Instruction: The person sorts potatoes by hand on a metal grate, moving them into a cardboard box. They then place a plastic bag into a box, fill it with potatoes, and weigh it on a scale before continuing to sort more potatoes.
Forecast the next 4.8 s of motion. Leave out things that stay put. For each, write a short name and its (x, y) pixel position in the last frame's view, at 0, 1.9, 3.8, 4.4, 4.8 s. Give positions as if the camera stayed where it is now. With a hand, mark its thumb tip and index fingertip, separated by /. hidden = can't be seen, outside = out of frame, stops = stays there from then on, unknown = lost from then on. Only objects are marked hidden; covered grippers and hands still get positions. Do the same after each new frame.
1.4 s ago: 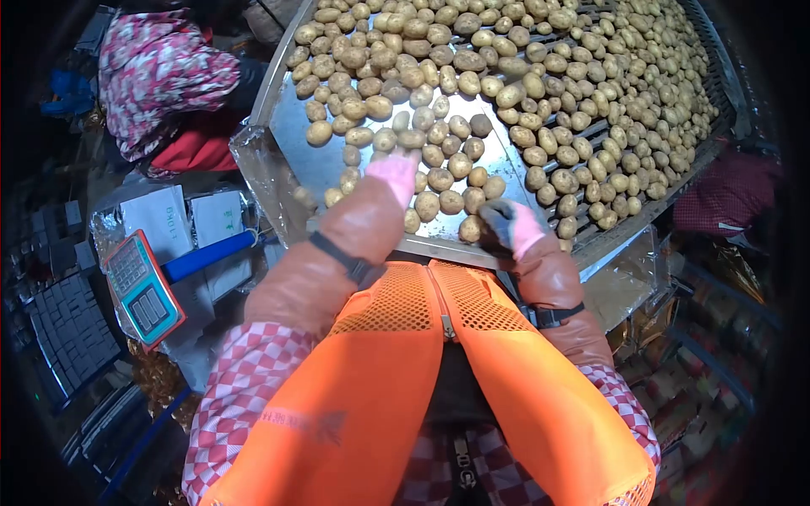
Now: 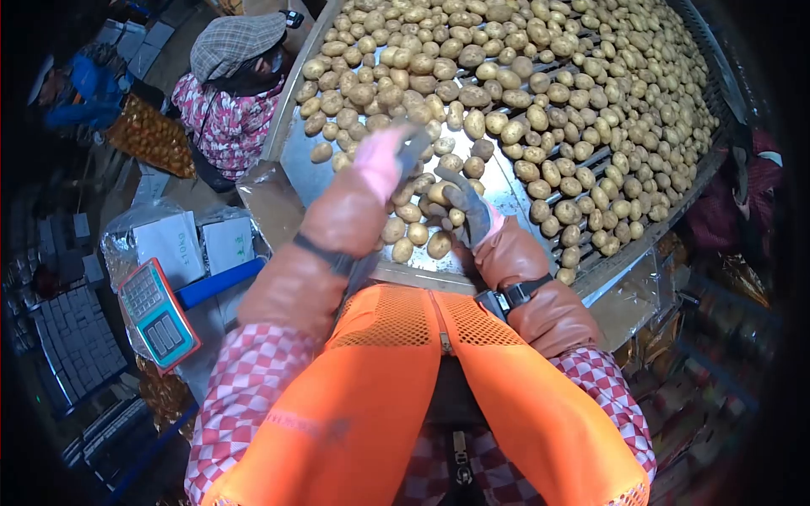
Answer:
handful of yellow potatoes: (447, 202) (603, 302) hidden hidden hidden
handful of three potatoes: hidden hidden (523, 179) (587, 272) (593, 320)
left hand: (420, 146)/(412, 128) (459, 139)/(445, 106) (509, 160)/(490, 139) (482, 126)/(502, 102) (473, 115)/(487, 102)
right hand: (453, 189)/(434, 179) (632, 286)/(630, 278) (541, 165)/(508, 155) (598, 271)/(596, 258) (604, 332)/(595, 323)

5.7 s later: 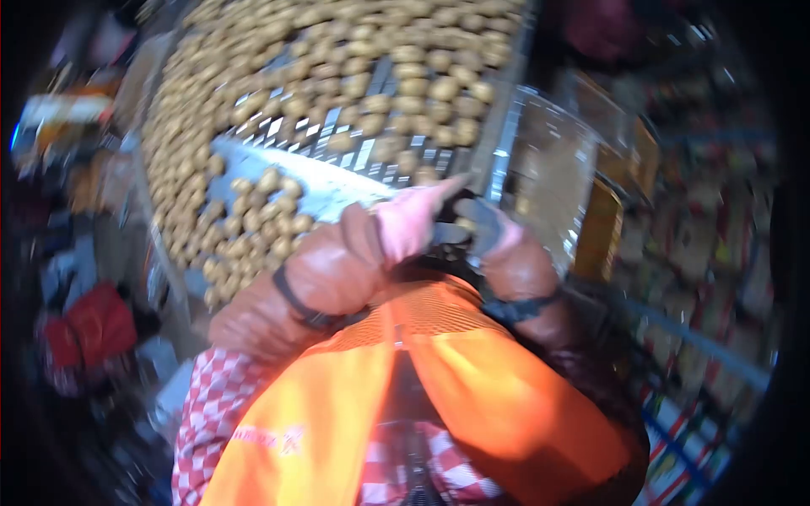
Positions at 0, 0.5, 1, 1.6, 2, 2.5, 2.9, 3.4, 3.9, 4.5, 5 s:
left hand: (451, 228)/(464, 185) (296, 242)/(280, 211) (288, 250)/(272, 226) (352, 218)/(357, 207) (257, 344)/(254, 336) (239, 311)/(228, 297) (278, 271)/(261, 249) (285, 291)/(271, 271) (245, 309)/(230, 295) (268, 259)/(253, 240) (230, 286)/(228, 271)
right hand: (467, 212)/(452, 207) (461, 157)/(434, 154) (547, 288)/(554, 267) (467, 201)/(469, 182) (384, 162)/(377, 135) (430, 137)/(406, 131) (539, 209)/(549, 188) (320, 237)/(321, 221) (270, 243)/(263, 217) (268, 248)/(259, 237) (315, 237)/(326, 230)

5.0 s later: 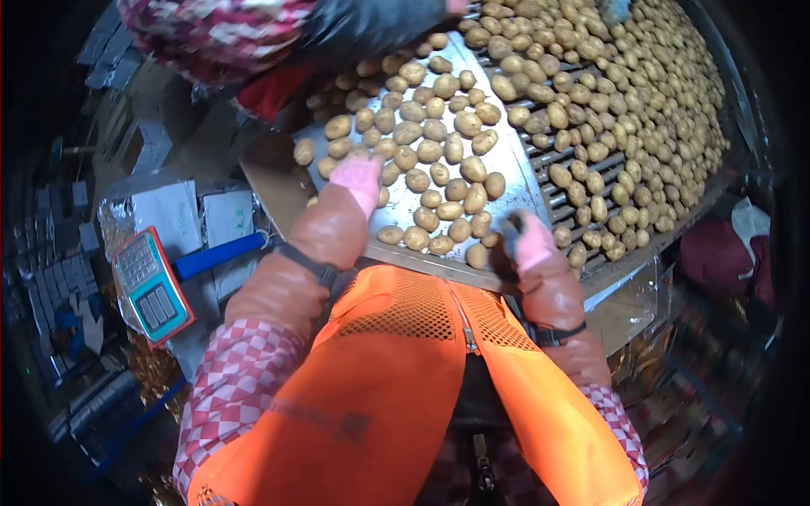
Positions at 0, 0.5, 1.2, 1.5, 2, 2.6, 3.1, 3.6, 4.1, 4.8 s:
handful of small potatoes: hidden hidden hidden hidden hidden hidden (520, 252) (568, 283) (609, 339) hidden
left hand: (369, 176)/(377, 160) (386, 184)/(375, 170) (445, 220)/(451, 191) (373, 191)/(365, 171) (452, 96)/(445, 73) (393, 189)/(396, 159) (458, 183)/(443, 169) (479, 80)/(470, 64) (625, 284)/(638, 265) (460, 221)/(468, 183)
right hand: (502, 225)/(507, 225) (592, 298)/(596, 289) (536, 245)/(526, 233) (528, 256)/(536, 230) (493, 240)/(484, 212) (505, 212)/(501, 194) (507, 242)/(499, 201) (578, 276)/(566, 251) (612, 364)/(612, 350) (625, 297)/(622, 285)

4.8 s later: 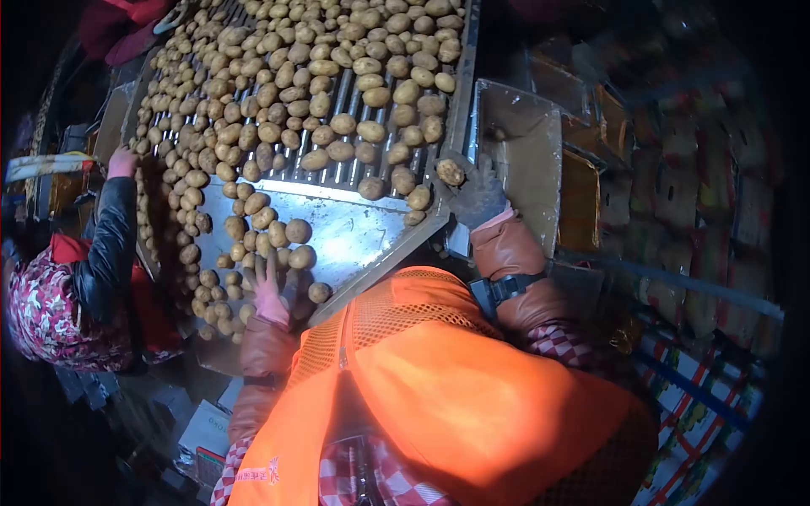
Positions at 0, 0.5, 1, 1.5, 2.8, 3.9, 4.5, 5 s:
rough brown potato: (449, 172) (414, 180) hidden hidden hidden hidden hidden hidden
pair of tan potatoes: hidden hidden (286, 245) (330, 236) (357, 210) hidden hidden hidden
left hand: (295, 277)/(272, 251) (304, 283)/(279, 257) (260, 305)/(245, 291) (222, 227)/(218, 220) (293, 236)/(282, 210) (293, 291)/(271, 270) (177, 259)/(163, 259) (244, 315)/(230, 306)
right hand: (454, 162)/(453, 152) (411, 196)/(406, 169) (280, 236)/(278, 234) (328, 253)/(309, 229) (348, 186)/(330, 186) (378, 105)/(378, 94) (285, 222)/(275, 204) (340, 212)/(337, 194)

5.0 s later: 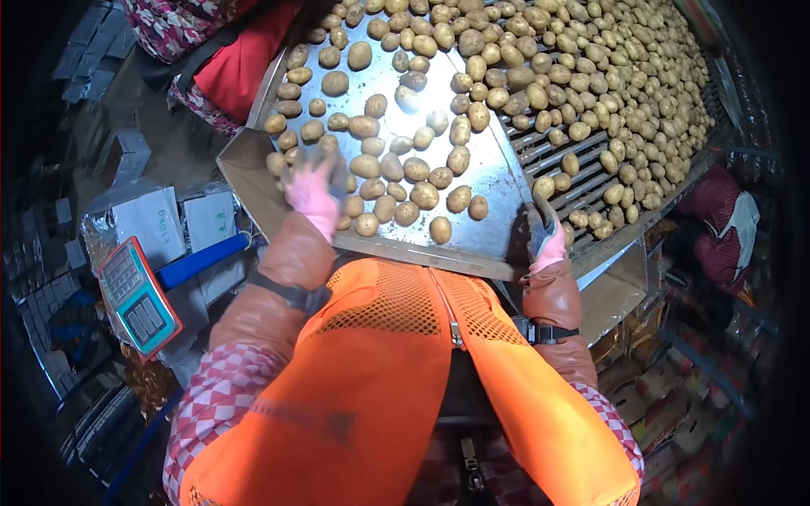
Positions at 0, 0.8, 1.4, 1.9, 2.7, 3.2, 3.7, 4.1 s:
handful of large potatoes: hidden hidden hidden (491, 186) (483, 213) (595, 308) hidden hidden
left hand: (356, 180)/(352, 158) (307, 177)/(311, 152) (371, 67)/(376, 48) (391, 205)/(394, 179) (462, 126)/(460, 107) (409, 168)/(406, 137) (393, 208)/(388, 171) (391, 205)/(387, 168)
right hand: (527, 210)/(532, 195) (454, 132)/(457, 122) (442, 174)/(437, 159) (481, 186)/(476, 162) (497, 201)/(480, 172) (607, 297)/(605, 287) (579, 194)/(582, 180) (558, 198)/(563, 182)

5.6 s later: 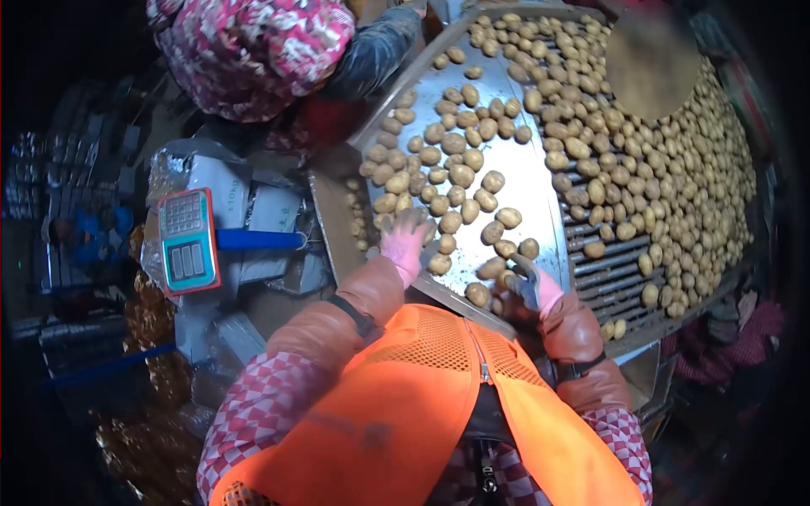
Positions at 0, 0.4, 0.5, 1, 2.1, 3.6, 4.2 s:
left hand: (429, 246)/(432, 223) (420, 260)/(432, 226) (425, 259)/(436, 224) (441, 209)/(453, 182) (408, 240)/(412, 219) (496, 245)/(504, 208) (521, 229)/(516, 240)
right hand: (507, 278)/(510, 260) (451, 162)/(463, 157) (451, 181)/(467, 160) (561, 230)/(562, 220) (529, 299)/(543, 284) (603, 306)/(594, 292) (658, 414)/(663, 395)

